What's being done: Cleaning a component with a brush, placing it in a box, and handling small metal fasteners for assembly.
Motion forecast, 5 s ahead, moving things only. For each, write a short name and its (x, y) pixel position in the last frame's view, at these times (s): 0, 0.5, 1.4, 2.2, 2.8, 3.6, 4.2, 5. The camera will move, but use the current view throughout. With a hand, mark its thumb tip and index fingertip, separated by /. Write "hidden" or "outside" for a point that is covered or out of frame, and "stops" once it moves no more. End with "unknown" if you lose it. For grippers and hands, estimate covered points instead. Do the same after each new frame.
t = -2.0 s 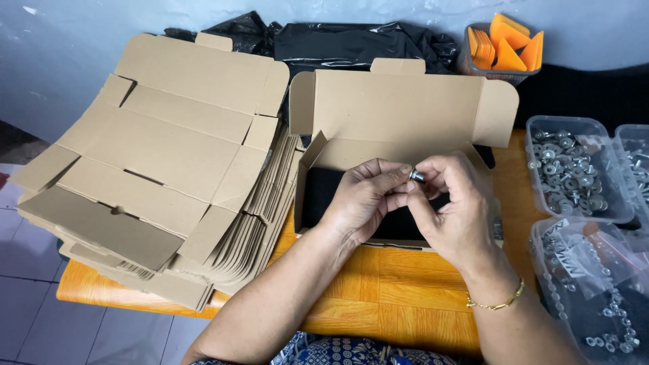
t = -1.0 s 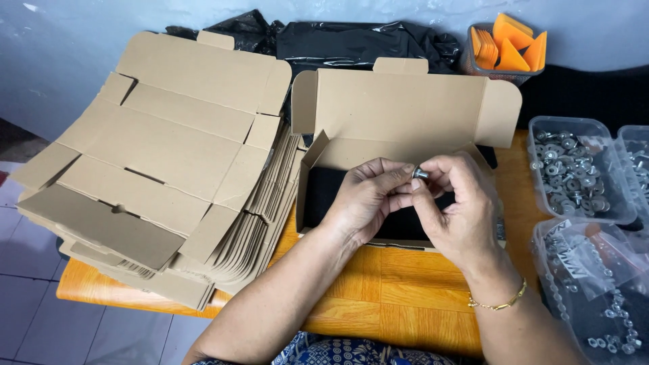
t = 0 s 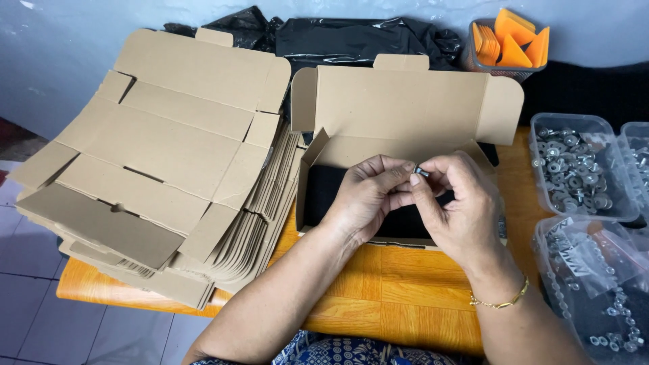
left hand: (408, 166)/(411, 167) (409, 167)/(414, 166) (413, 165)/(417, 166) (413, 163)/(417, 172) (406, 164)/(412, 179) (407, 162)/(415, 182) (408, 165)/(416, 182) (410, 163)/(416, 176)

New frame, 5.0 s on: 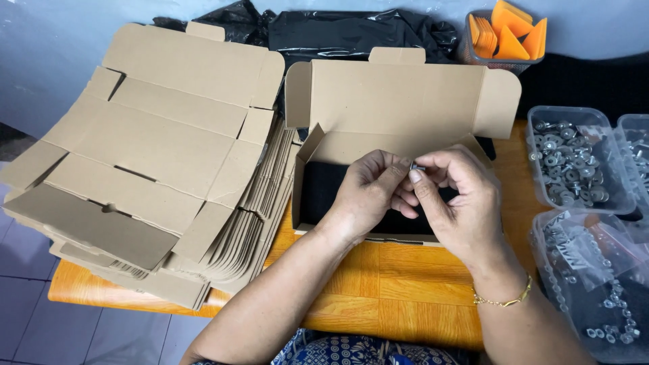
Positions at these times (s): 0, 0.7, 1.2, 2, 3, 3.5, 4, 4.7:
short silver bolt with washer and nut: (416, 166) (411, 166) (407, 168) hidden (371, 206) stops
left hand: (405, 159)/(411, 172) (406, 159)/(410, 169) (398, 163)/(400, 160) (372, 192)/(372, 195) (380, 158)/(377, 151) (375, 153)/(379, 152) (374, 154)/(378, 157) (373, 166)/(379, 166)
right hand: (414, 167)/(415, 161) (413, 164)/(413, 172) (410, 170)/(415, 158) (433, 161)/(433, 162) (432, 153)/(429, 158) unknown

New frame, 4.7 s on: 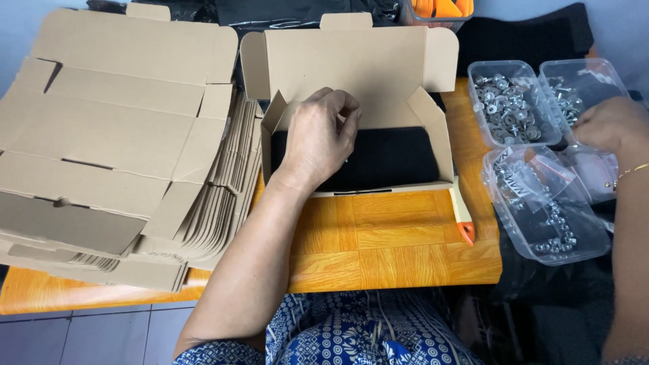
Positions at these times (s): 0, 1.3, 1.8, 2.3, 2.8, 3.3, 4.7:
short silver bolt: hidden (414, 137) (397, 111) (392, 111) (391, 111) (388, 111) (404, 130)
left hand: (347, 117)/(353, 117) (399, 129)/(411, 132) (386, 115)/(397, 110) (383, 114)/(391, 111) (383, 114)/(389, 111) (382, 115)/(387, 111) (396, 133)/(402, 126)
right hand: (577, 143)/(584, 133) (419, 136)/(416, 132) (539, 125)/(535, 115) (512, 182)/(522, 163) (544, 150)/(548, 144) (506, 134)/(514, 123) (429, 131)/(418, 118)

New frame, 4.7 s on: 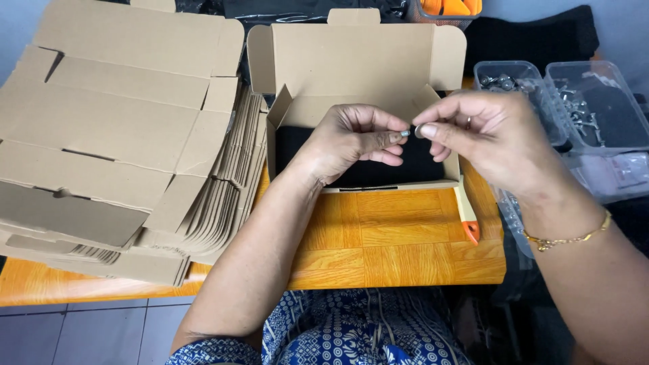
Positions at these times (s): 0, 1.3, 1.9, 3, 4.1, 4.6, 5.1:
flat silver washer: (419, 132) (404, 133) (405, 129) (396, 134) (395, 135) (399, 135) (407, 147)
left hand: (396, 137)/(403, 129) (391, 142)/(402, 130) (398, 123)/(402, 115) (392, 124)/(399, 126) (392, 125)/(400, 126) (396, 124)/(403, 128) (405, 136)/(407, 142)
right hand: (429, 135)/(418, 122) (410, 138)/(410, 129) (416, 127)/(410, 123) (596, 228)/(594, 230) (562, 254)/(571, 245) (566, 219)/(563, 205) (455, 167)/(456, 159)

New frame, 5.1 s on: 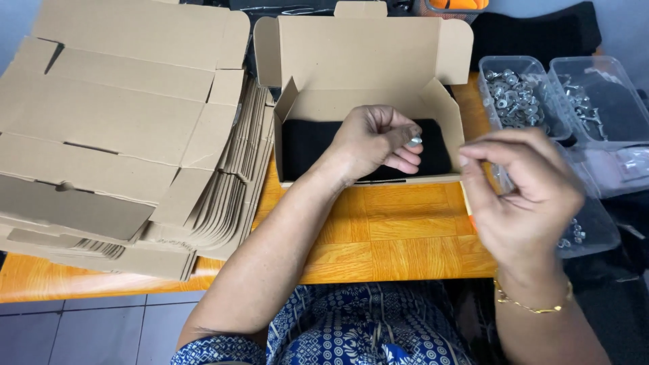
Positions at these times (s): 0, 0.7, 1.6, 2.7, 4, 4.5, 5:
right hand: (465, 161)/(467, 151) (417, 146)/(412, 140) (420, 145)/(413, 136) (418, 147)/(409, 143) (421, 146)/(407, 143) (414, 145)/(408, 146) (416, 137)/(412, 141)

